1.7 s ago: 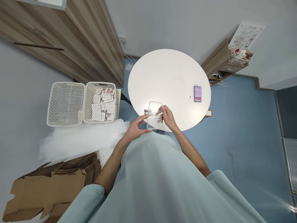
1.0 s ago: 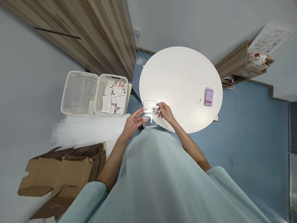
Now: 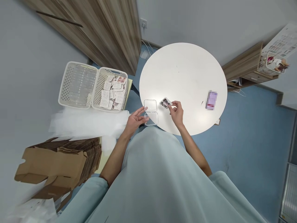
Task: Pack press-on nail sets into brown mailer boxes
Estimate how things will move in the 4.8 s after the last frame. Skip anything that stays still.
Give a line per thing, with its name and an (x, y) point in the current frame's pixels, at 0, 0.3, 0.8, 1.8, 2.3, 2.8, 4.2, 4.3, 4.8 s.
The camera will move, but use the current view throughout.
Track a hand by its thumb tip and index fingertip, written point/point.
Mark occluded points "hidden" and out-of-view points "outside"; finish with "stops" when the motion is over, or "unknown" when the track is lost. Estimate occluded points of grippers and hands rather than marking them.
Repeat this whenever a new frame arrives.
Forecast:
clear plastic hinged case: (151, 114) (158, 112) (160, 111) (160, 114) (161, 114) (162, 112) (153, 108) stops
card of dark press-on nails: (166, 103) (163, 110) (161, 116) (161, 117) (162, 113) (163, 112) (153, 108) stops
left hand: (149, 119)/(146, 106) (157, 117)/(154, 103) (159, 116)/(157, 102) (158, 114)/(158, 105) (161, 112)/(161, 104) (161, 112)/(157, 101) (141, 114)/(140, 109) (134, 117)/(132, 111) (99, 125)/(93, 121)
right hand: (169, 106)/(171, 104) (167, 110)/(169, 108) (165, 116)/(164, 113) (171, 104)/(167, 104) (170, 113)/(168, 111) (167, 115)/(166, 120) (152, 110)/(153, 111) (147, 111)/(148, 111) (114, 122)/(114, 121)

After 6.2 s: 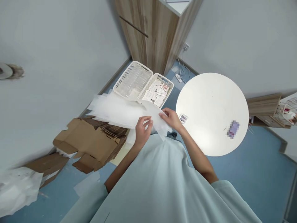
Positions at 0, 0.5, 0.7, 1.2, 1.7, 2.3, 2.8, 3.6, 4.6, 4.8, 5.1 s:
clear plastic hinged case: (183, 118) (183, 118) (183, 118) (183, 118) (183, 118) (184, 117) (185, 115) (194, 126) hidden hidden hidden
card of dark press-on nails: (183, 118) (183, 118) (183, 118) (183, 118) (183, 118) (184, 117) (185, 115) (194, 126) hidden hidden hidden
white foam wrapping sheet: (155, 118) (194, 122) (205, 124) (204, 122) (205, 122) (203, 120) (201, 120) (202, 122) (201, 121) (199, 120) (198, 120)
left hand: (152, 120)/(151, 117) (194, 116)/(188, 112) (205, 120)/(199, 116) (201, 123)/(199, 122) (203, 126)/(201, 126) (196, 118)/(194, 118) (189, 119)/(189, 114) (193, 128)/(198, 124) (197, 123)/(194, 124) (195, 123)/(193, 125) (191, 122)/(191, 123)
right hand: (160, 113)/(161, 115) (201, 125)/(201, 126) (215, 129)/(212, 128) (208, 131)/(208, 132) (208, 128)/(205, 129) (211, 127)/(210, 128) (208, 126)/(210, 129) (207, 133)/(209, 134) (197, 126)/(196, 128) (193, 125)/(191, 128) (195, 126)/(194, 127)

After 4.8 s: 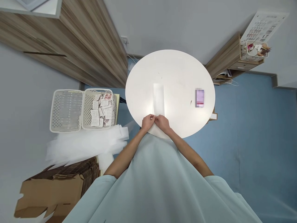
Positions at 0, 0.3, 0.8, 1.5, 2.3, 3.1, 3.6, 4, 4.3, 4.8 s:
left hand: (155, 116)/(156, 118) (153, 116)/(153, 117) (152, 117)/(153, 118) (152, 124)/(159, 118) (156, 122)/(160, 117) (155, 114)/(153, 115) (155, 112)/(159, 109) (157, 119)/(158, 113) (157, 121)/(156, 117) (155, 113)/(153, 111)
right hand: (155, 119)/(155, 122) (157, 119)/(158, 120) (161, 118)/(163, 119) (162, 117)/(165, 119) (166, 122)/(163, 117) (163, 113)/(163, 112) (161, 115)/(159, 109) (160, 121)/(159, 115) (162, 121)/(161, 117) (163, 112)/(163, 109)

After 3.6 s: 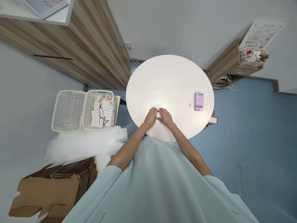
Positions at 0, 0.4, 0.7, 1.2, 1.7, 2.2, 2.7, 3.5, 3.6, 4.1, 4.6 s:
white foam wrapping sheet: (157, 107) (157, 111) (157, 113) (157, 113) (158, 115) (157, 119) (157, 115) (144, 116) (140, 116) (137, 117) (137, 118)
left hand: (154, 115)/(158, 112) (156, 122)/(157, 116) (156, 123)/(155, 120) (154, 115)/(152, 113) (157, 122)/(158, 116) (157, 124)/(156, 119) (155, 116)/(152, 117) (142, 118)/(140, 117) (138, 119)/(136, 117) (133, 120)/(131, 117) (129, 144)/(125, 142)
right hand: (159, 117)/(158, 112) (159, 124)/(158, 117) (161, 123)/(160, 119) (162, 115)/(162, 112) (159, 124)/(158, 118) (160, 124)/(160, 120) (161, 116)/(162, 112) (145, 122)/(146, 119) (141, 123)/(143, 119) (142, 129)/(143, 121) (148, 138)/(145, 134)

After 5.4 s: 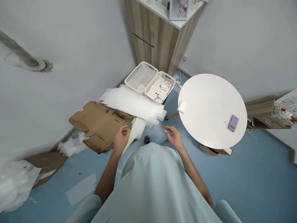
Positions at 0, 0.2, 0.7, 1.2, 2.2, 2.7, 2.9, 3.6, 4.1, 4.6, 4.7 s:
brown cardboard mailer box: (97, 125) (97, 125) (98, 125) (97, 125) (164, 91) (214, 111) (208, 116) (203, 116) (206, 117) stops
left hand: (129, 130)/(128, 127) (117, 135)/(115, 133) (114, 135)/(116, 134) (112, 134)/(116, 133) (161, 114)/(170, 109) (203, 123)/(211, 124) (198, 126)/(204, 127) (191, 123)/(194, 125) (193, 119)/(195, 120) (195, 116)/(198, 112) (193, 115)/(195, 109)
right hand: (165, 131)/(164, 128) (151, 132)/(150, 130) (127, 134)/(126, 131) (122, 139)/(122, 139) (193, 101)/(192, 103) (225, 126)/(223, 130) (217, 129)/(216, 133) unknown

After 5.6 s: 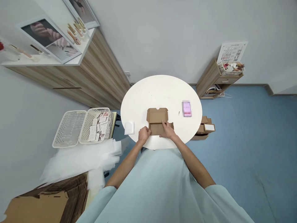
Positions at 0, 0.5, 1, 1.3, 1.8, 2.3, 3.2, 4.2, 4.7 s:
white foam wrapping sheet: (129, 128) (129, 128) (129, 128) (129, 128) (129, 128) (130, 128) (161, 129) stops
left hand: (149, 130)/(149, 131) (149, 130)/(150, 131) (151, 131)/(152, 132) (151, 131)/(153, 132) (147, 128)/(144, 128) (132, 128)/(125, 127) (159, 127)/(155, 124) (160, 132)/(161, 129) (153, 117)/(147, 112)
right hand: (160, 137)/(161, 121) (173, 129)/(175, 127) (167, 127)/(169, 127) (169, 128)/(170, 129) (170, 127)/(173, 130) (171, 130)/(172, 134) (165, 128)/(167, 124) (166, 131)/(165, 130) (170, 119)/(172, 116)

